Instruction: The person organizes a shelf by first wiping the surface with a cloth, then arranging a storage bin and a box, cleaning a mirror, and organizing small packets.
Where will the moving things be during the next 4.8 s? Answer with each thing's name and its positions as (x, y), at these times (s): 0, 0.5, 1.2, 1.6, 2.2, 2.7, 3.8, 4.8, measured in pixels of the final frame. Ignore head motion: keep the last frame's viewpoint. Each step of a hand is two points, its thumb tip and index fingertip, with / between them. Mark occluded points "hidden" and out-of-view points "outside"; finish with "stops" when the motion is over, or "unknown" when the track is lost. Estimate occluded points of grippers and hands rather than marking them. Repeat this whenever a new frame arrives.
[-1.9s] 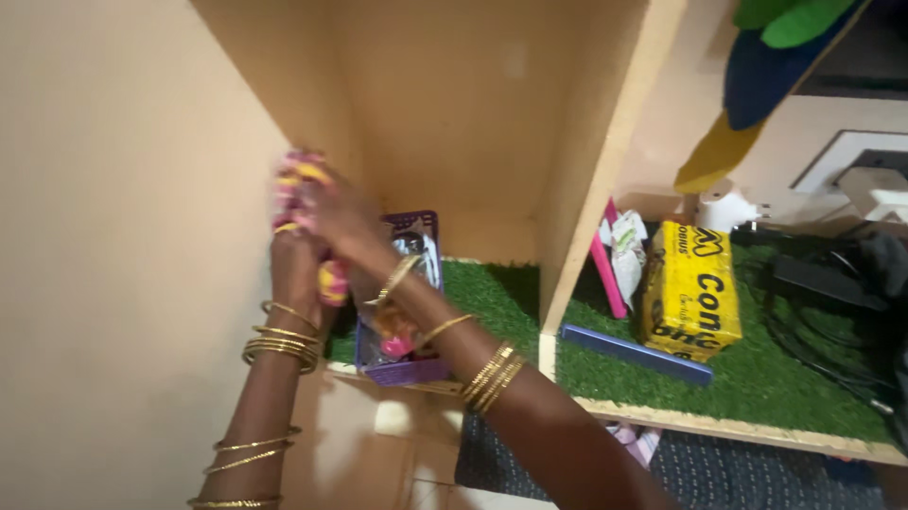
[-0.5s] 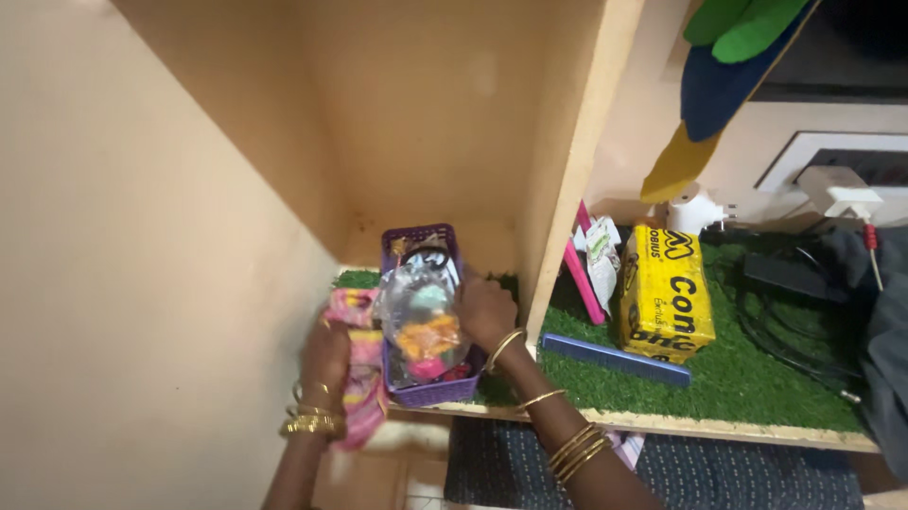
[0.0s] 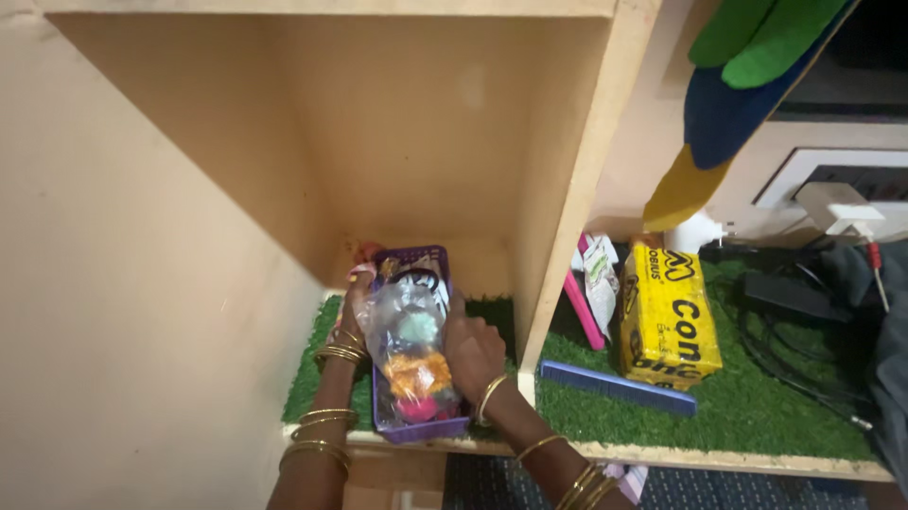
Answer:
pink and yellow striped cloth: (363, 269) (345, 345) (357, 262) (342, 342) (308, 288) (449, 306) outside (437, 397)
purple plastic basket of accessories: (416, 344) (415, 335) (415, 343) (415, 338) (398, 361) (398, 361) (398, 361) (411, 279)
left hand: (374, 332)/(386, 318) (358, 367)/(369, 338) (363, 238)/(383, 243) (352, 362)/(366, 351) (269, 254)/(292, 235) (346, 292)/(346, 300) (319, 333)/(326, 317) (375, 287)/(370, 298)
right hand: (454, 323)/(460, 292) (449, 315)/(451, 289) (453, 318)/(460, 290) (448, 321)/(457, 290) (370, 305)/(368, 246) (456, 274)/(457, 240) outside/(391, 464) (456, 304)/(458, 344)

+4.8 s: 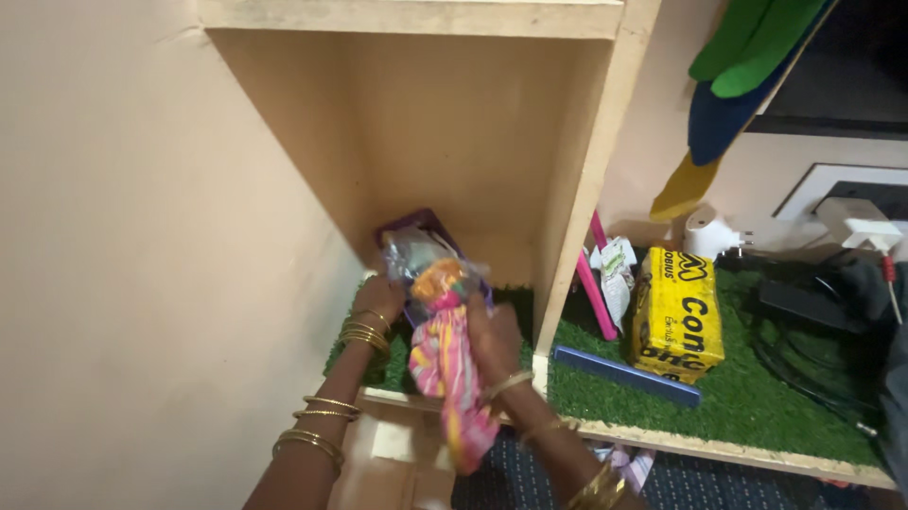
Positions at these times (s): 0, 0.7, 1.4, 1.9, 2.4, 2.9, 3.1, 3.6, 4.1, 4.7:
pink and yellow striped cloth: (450, 375) (477, 356) (475, 318) (478, 365) (480, 370) (478, 370) (476, 369) (477, 324) (467, 322) (471, 310)
purple plastic basket of accessories: (433, 269) (434, 249) (439, 244) (435, 242) (435, 242) (435, 242) (435, 242) (435, 244) (446, 245) (445, 241)
left hand: (399, 279)/(393, 289) (426, 298)/(395, 281) (426, 318)/(393, 290) (416, 313)/(391, 288) (405, 325)/(388, 298) (405, 324)/(387, 297) (403, 324)/(385, 295) (392, 252)/(359, 237) (401, 261)/(384, 269) (404, 271)/(385, 267)
right hand: (472, 292)/(472, 331) (458, 291)/(470, 275) (483, 264)/(493, 259) (473, 326)/(487, 320) (473, 320)/(485, 310) (474, 321)/(486, 305) (472, 322)/(485, 301) (473, 271)/(488, 261) (468, 275)/(486, 265) (493, 261)/(513, 225)

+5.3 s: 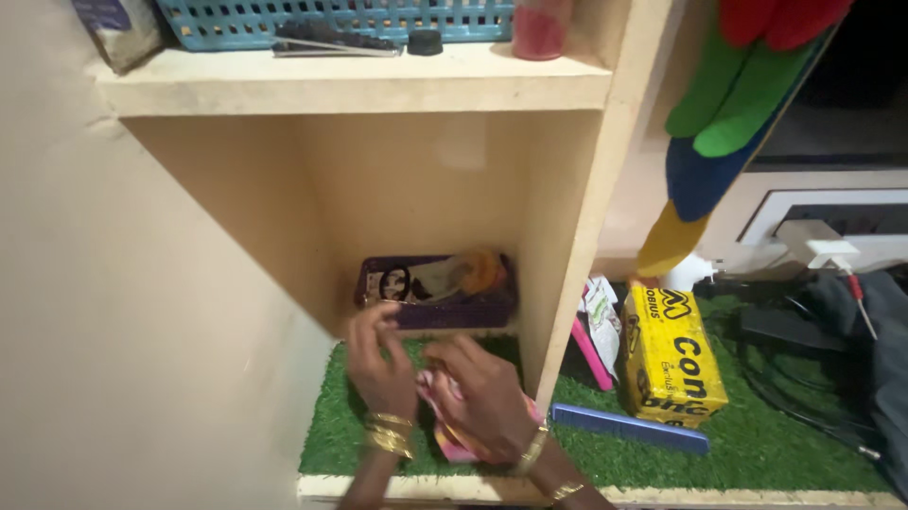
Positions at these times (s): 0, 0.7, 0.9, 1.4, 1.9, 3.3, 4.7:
pink and yellow striped cloth: (454, 422) (742, 417) (732, 421) (749, 423) (816, 482) (393, 402) (358, 359)
yellow box with black lettering: (672, 354) (677, 355) (670, 354) (686, 325) (693, 375) (380, 431) (380, 432)
left hand: (384, 322)/(393, 311) (656, 317)/(639, 315) (662, 326)/(636, 327) (673, 324)/(654, 296) (696, 399)/(631, 308) (350, 409)/(362, 382) (349, 391)/(366, 393)
right hand: (434, 371)/(427, 352) (707, 329)/(707, 357) (703, 345)/(701, 360) (712, 328)/(683, 329) (741, 401)/(716, 332) (364, 440)/(349, 397) (365, 375)/(352, 340)

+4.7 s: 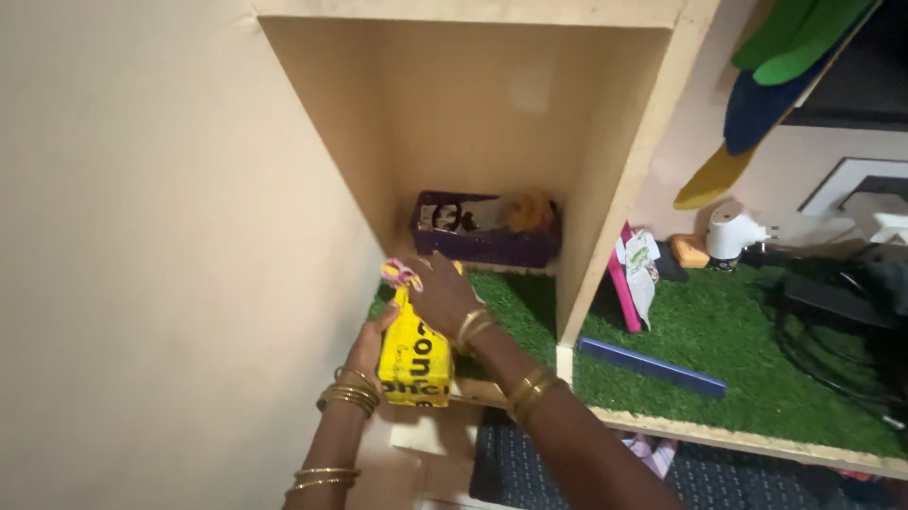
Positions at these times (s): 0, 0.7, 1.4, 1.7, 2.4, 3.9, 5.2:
pink and yellow striped cloth: (407, 276) (420, 292) (413, 367) (440, 314) (437, 299) (421, 301) (476, 327)
yellow box with black lettering: (418, 344) (415, 344) (420, 324) (413, 343) (410, 336) (428, 355) (422, 281)
left hand: (396, 304)/(410, 310) (393, 303)/(409, 313) (392, 303)/(413, 310) (392, 306)/(418, 308) (385, 303)/(409, 309) (412, 307)/(420, 301) (394, 288)/(369, 284)
right hand: (412, 290)/(403, 260) (403, 312)/(400, 276) (412, 394)/(397, 355) (446, 278)/(444, 267) (427, 265)/(435, 256) (404, 280)/(410, 250) (450, 302)/(479, 269)

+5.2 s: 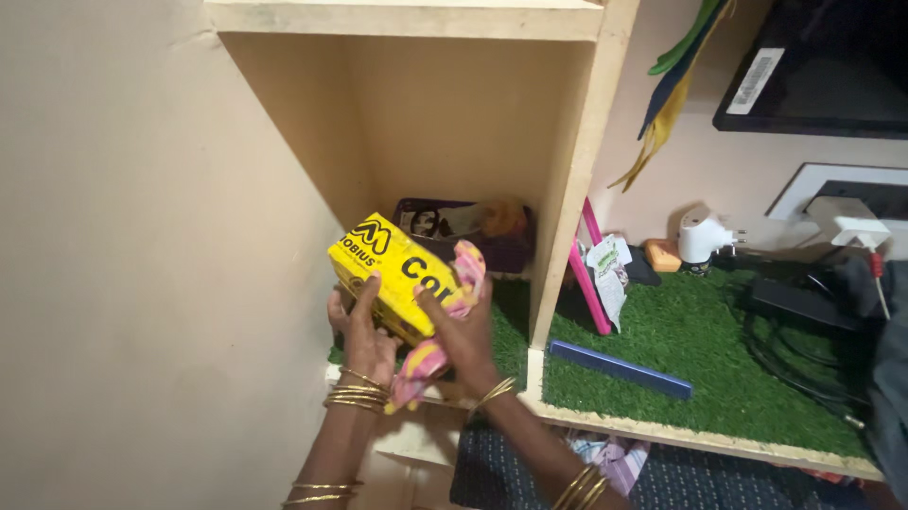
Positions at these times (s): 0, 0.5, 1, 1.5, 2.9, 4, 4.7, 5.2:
pink and yellow striped cloth: (443, 319) (477, 298) (430, 274) (412, 264) (432, 291) (450, 345) (457, 359) (488, 303)
yellow box with black lettering: (394, 276) (407, 337) (398, 335) (387, 299) (385, 284) (391, 265) (403, 268) (400, 280)
left hand: (368, 284)/(347, 282) (348, 300)/(379, 308) (378, 289)/(395, 271) (350, 268)/(384, 262) (378, 253)/(391, 252) (360, 248)/(388, 240) (383, 261)/(378, 251) (378, 264)/(375, 256)
right hand: (416, 294)/(447, 264) (438, 299)/(420, 259) (389, 270)/(377, 254) (394, 250)/(385, 241) (414, 258)/(400, 258) (445, 264)/(414, 275) (475, 279)/(425, 305) (493, 249)/(482, 269)

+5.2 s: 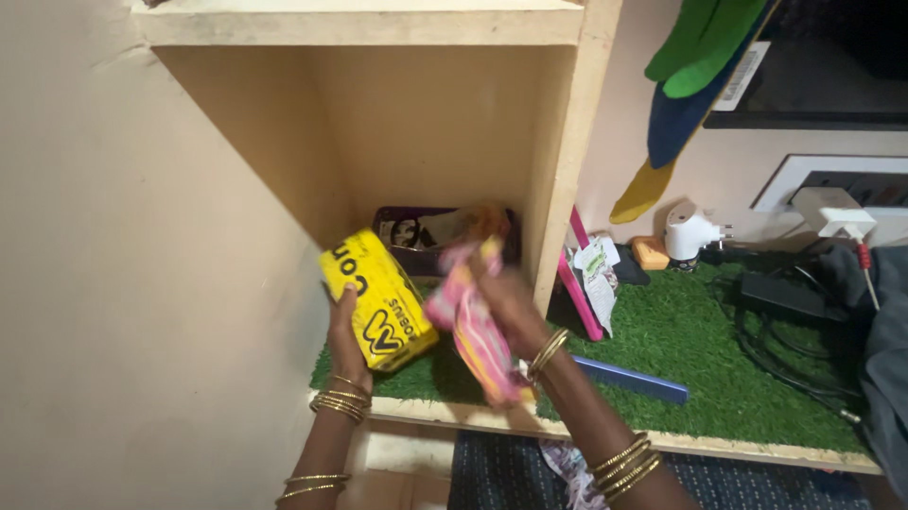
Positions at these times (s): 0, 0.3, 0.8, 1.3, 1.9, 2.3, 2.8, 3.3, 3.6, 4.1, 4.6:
pink and yellow striped cloth: (472, 319) (385, 310) (388, 288) (430, 331) (368, 285) (393, 291) (380, 324) (365, 287) (381, 324) (380, 292) (370, 295)
yellow box with black lettering: (377, 300) (393, 331) (413, 340) (409, 330) (413, 339) (416, 340) (411, 320) (414, 340) (411, 324) (415, 338) (412, 343)
left hand: (352, 286)/(349, 275) (374, 305)/(367, 286) (381, 302)/(389, 298) (389, 300)/(395, 283) (380, 310)/(399, 310) (383, 299)/(409, 309) (340, 294)/(387, 299) (346, 296)/(383, 289) (343, 288)/(396, 295) (381, 295)/(403, 292) (369, 297)/(393, 298)
right hand: (474, 262)/(465, 282) (390, 315)/(395, 277) (395, 279)/(405, 259) (424, 316)/(446, 322) (372, 297)/(380, 262) (421, 325)/(410, 277) (382, 361)/(379, 330) (374, 298)/(370, 280) (387, 364)/(372, 337) (385, 327)/(384, 292) (379, 311)/(378, 268)

